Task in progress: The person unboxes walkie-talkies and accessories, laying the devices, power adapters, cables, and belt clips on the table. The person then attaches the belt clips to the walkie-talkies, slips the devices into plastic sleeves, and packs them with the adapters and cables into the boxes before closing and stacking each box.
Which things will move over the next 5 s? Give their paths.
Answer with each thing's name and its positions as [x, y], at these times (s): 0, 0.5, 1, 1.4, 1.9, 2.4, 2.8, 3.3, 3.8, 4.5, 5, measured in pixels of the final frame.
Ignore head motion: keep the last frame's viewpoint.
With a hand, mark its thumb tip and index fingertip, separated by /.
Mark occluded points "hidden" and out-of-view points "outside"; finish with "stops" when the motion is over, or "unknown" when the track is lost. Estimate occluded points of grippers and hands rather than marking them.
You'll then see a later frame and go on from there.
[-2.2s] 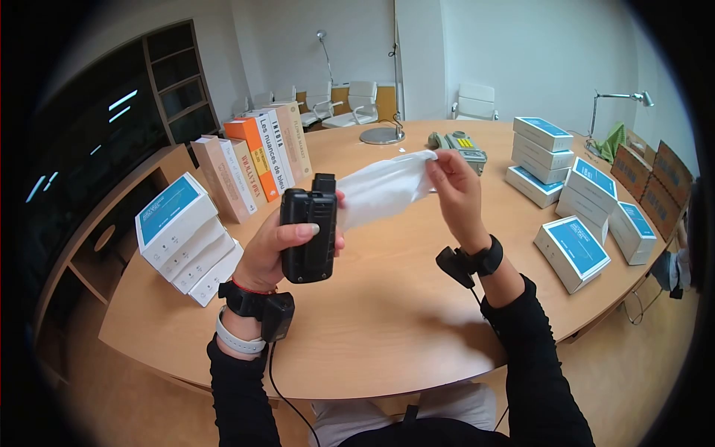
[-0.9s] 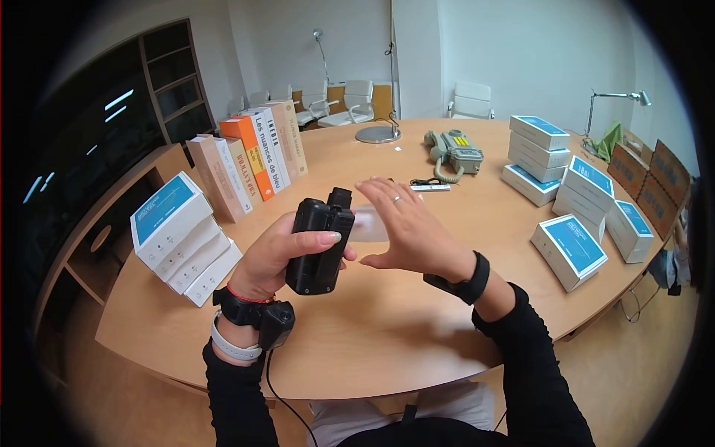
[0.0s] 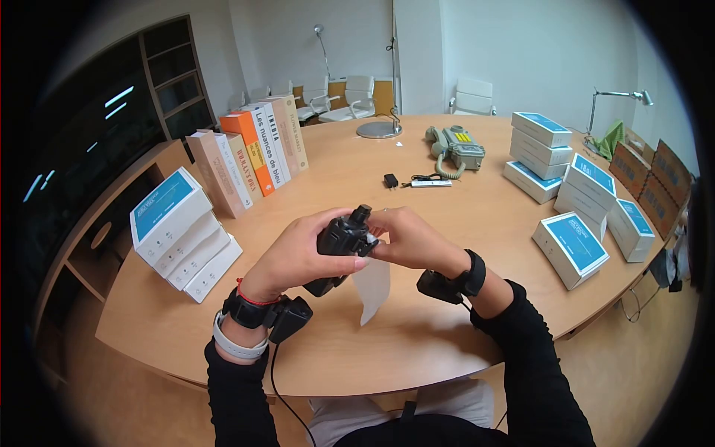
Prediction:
black walkie-talkie: [338, 248] [337, 246] [336, 254] [331, 247] [301, 217] [296, 205] [303, 215] [308, 245] [339, 268] [351, 267] [355, 284]
translucent white plastic sleeve: [371, 282] [361, 285] [378, 265] [361, 285] [361, 275] [357, 289] [354, 284] [377, 239] [384, 240] [379, 267] [381, 257]
left hand: [366, 267]/[364, 227] [364, 266]/[361, 226] [362, 277]/[365, 229] [359, 256]/[355, 227] [315, 200]/[320, 183] [287, 178]/[301, 163] [299, 203]/[309, 160] [325, 266]/[340, 204] [344, 304]/[368, 239] [354, 294]/[370, 242] [353, 310]/[379, 258]
right hand: [369, 249]/[364, 230] [364, 273]/[339, 227] [365, 269]/[343, 226] [349, 283]/[332, 224] [346, 267]/[336, 246] [341, 286]/[328, 264] [340, 290]/[331, 258] [361, 245]/[359, 215] [369, 247]/[360, 214] [383, 243]/[360, 229] [386, 246]/[373, 246]

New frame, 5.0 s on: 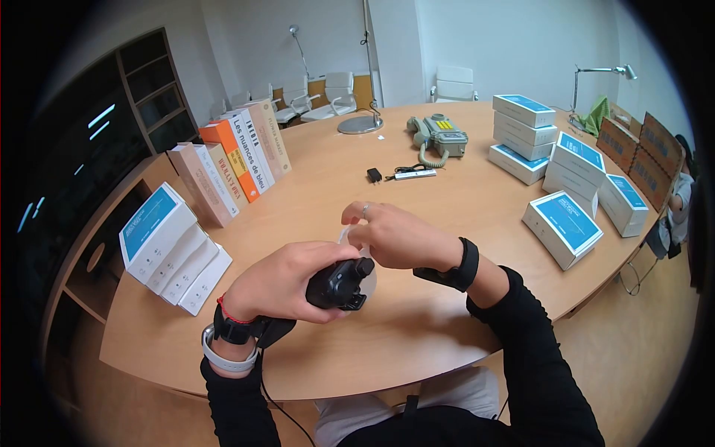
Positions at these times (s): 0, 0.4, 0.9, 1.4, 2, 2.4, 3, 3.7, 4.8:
black walkie-talkie: [337, 285] [341, 284] [336, 272] [256, 215] [291, 219] [299, 220] [271, 207] [291, 215] [303, 222]
translucent white plastic sleeve: [363, 255] [360, 242] [378, 268] [339, 280] [345, 268] [354, 275] [345, 264] [336, 268] [347, 271]
left hand: [338, 311]/[359, 257] [343, 314]/[360, 256] [342, 299]/[351, 244] [243, 191]/[259, 177] [289, 198]/[291, 189] [301, 200]/[299, 195] [251, 191]/[264, 180] [274, 196]/[280, 188] [296, 202]/[300, 204]
right hand: [369, 243]/[356, 244] [371, 231]/[363, 230] [364, 239]/[357, 238] [352, 253]/[342, 251] [346, 243]/[339, 237] [347, 243]/[339, 237] [351, 236]/[345, 228] [345, 240]/[343, 232] [326, 251]/[326, 205]

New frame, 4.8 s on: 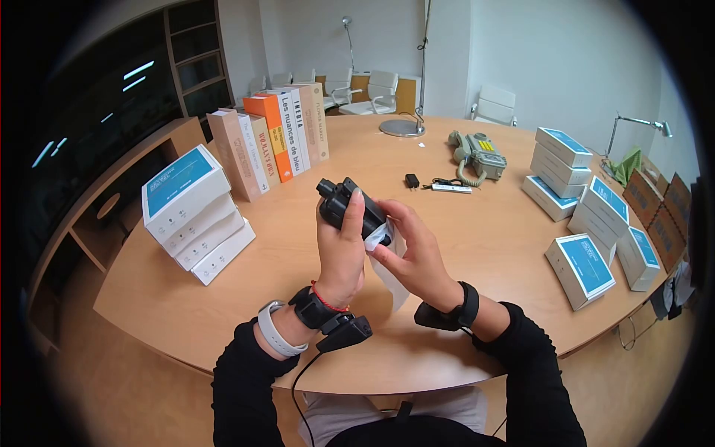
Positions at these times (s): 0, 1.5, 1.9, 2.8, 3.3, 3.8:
black walkie-talkie: [354, 215] [367, 214] [372, 216] [364, 215] [362, 216] [374, 216]
translucent white plastic sleeve: [389, 273] [395, 292] [404, 291] [416, 283] [409, 286] [403, 281]
left hand: [353, 193]/[352, 196] [372, 196]/[376, 204] [378, 199]/[381, 205] [375, 196]/[373, 199] [370, 195]/[364, 194] [394, 210]/[365, 186]
right hand: [370, 249]/[381, 203] [403, 236]/[407, 230] [413, 239]/[409, 229] [391, 228]/[396, 215] [377, 271]/[389, 203] [382, 285]/[385, 241]

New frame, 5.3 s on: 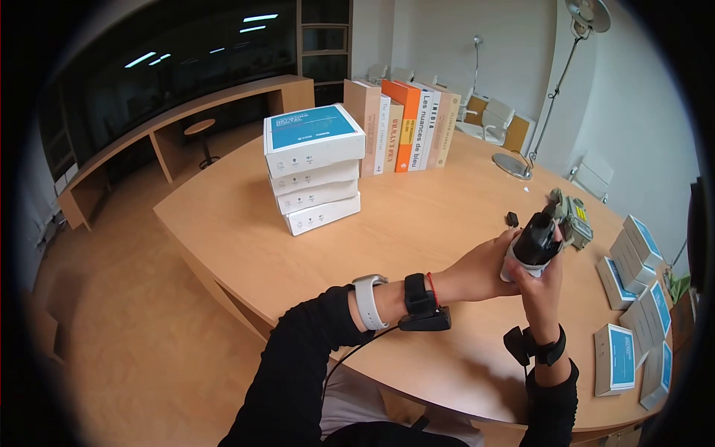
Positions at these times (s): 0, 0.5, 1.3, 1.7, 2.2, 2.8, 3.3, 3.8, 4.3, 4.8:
black walkie-talkie: [533, 248] [522, 249] [516, 250] [516, 267] [515, 273] [509, 279] [513, 275] [519, 278] [515, 277] [509, 276]
translucent white plastic sleeve: [523, 269] [511, 273] [508, 287] [504, 297] [505, 299] [514, 299] [519, 294] [520, 291] [516, 274] [510, 270]
left hand: [522, 290]/[527, 236] [526, 284]/[525, 241] [525, 284]/[532, 253] [527, 293]/[538, 261] [528, 288]/[537, 263] [518, 280]/[522, 251] [523, 279]/[519, 238] [528, 279]/[520, 226] [516, 258]/[521, 246] [518, 275]/[519, 250]
right hand: [508, 259]/[538, 220] [509, 258]/[534, 220] [531, 264]/[538, 249] [535, 277]/[544, 270] [540, 264]/[546, 266] [543, 271]/[545, 264] [537, 264]/[540, 257] [534, 261]/[538, 252] [541, 243]/[543, 238] [535, 247]/[537, 242]

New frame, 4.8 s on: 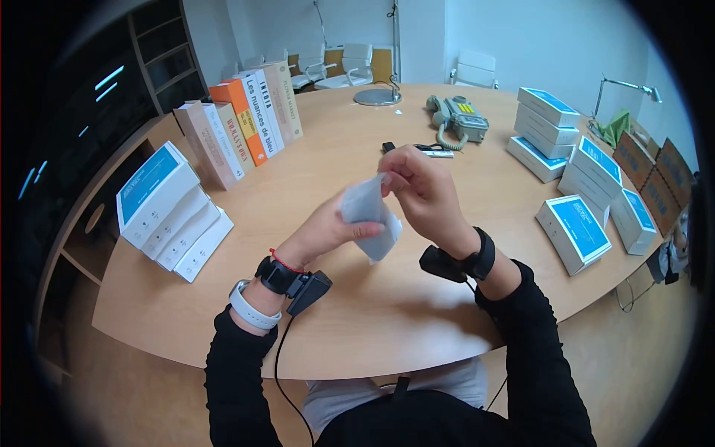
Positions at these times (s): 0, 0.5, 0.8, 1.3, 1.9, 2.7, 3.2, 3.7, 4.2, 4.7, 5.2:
black walkie-talkie: [372, 223] [378, 234] [362, 239] [341, 240] [334, 230] [343, 226] [359, 240] [381, 202] [375, 189] [345, 171] [371, 191]
translucent white plastic sleeve: [370, 217] [376, 229] [360, 231] [337, 231] [330, 224] [337, 215] [357, 237] [380, 203] [375, 189] [345, 171] [372, 193]
left hand: [381, 219]/[377, 187] [377, 217]/[386, 200] [364, 199]/[370, 200] [317, 166]/[356, 177] [285, 149]/[299, 162] [329, 178]/[329, 168] [314, 164]/[335, 173] [349, 189]/[358, 165] [394, 231]/[371, 171] [361, 198]/[347, 166] [376, 209]/[364, 180]
right hand: [386, 179]/[382, 173] [375, 195]/[373, 192] [375, 185]/[382, 160] [361, 255]/[330, 227] [346, 251]/[330, 211] [339, 244]/[342, 204] [373, 278]/[347, 215] [386, 225]/[385, 160] [373, 195]/[384, 139] [574, 200]/[586, 176] [575, 275]/[584, 245]

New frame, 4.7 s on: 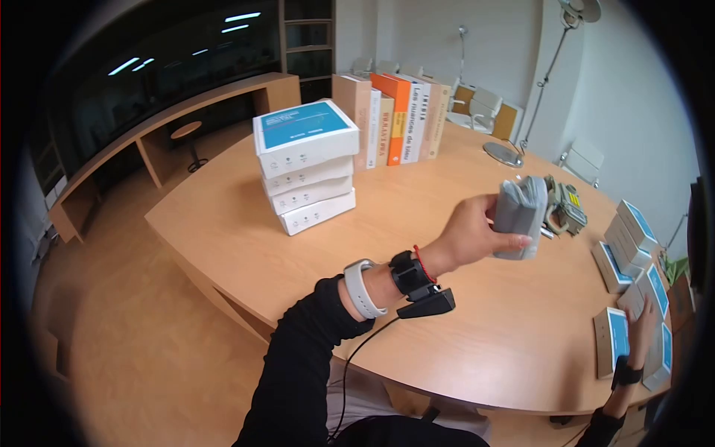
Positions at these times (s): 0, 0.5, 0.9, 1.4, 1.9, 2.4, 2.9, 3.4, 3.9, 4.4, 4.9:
black walkie-talkie: [518, 218] [520, 241] [511, 242] [504, 253] [496, 263] [487, 267] [491, 275] [471, 261] [472, 265] [437, 285] [516, 324]
translucent white plastic sleeve: [518, 218] [521, 243] [512, 244] [505, 254] [497, 265] [488, 268] [492, 276] [471, 263] [472, 266] [440, 287] [516, 324]
white and blue cardboard box: [612, 341] [623, 345] [620, 346] [617, 341] [613, 340] [605, 328] [565, 318] [540, 322] [551, 316] [545, 340] [499, 339]
left hand: [525, 244]/[517, 214] [521, 256]/[517, 230] [514, 257]/[508, 225] unknown
right hand: [628, 315]/[644, 298] [602, 378]/[619, 355] [617, 384]/[626, 358] [615, 370]/[619, 356] [639, 360]/[636, 366] [622, 339]/[617, 346] [596, 311]/[590, 297] [530, 371]/[535, 336] [555, 348]/[557, 322] [587, 274]/[584, 259] [576, 214]/[575, 189]

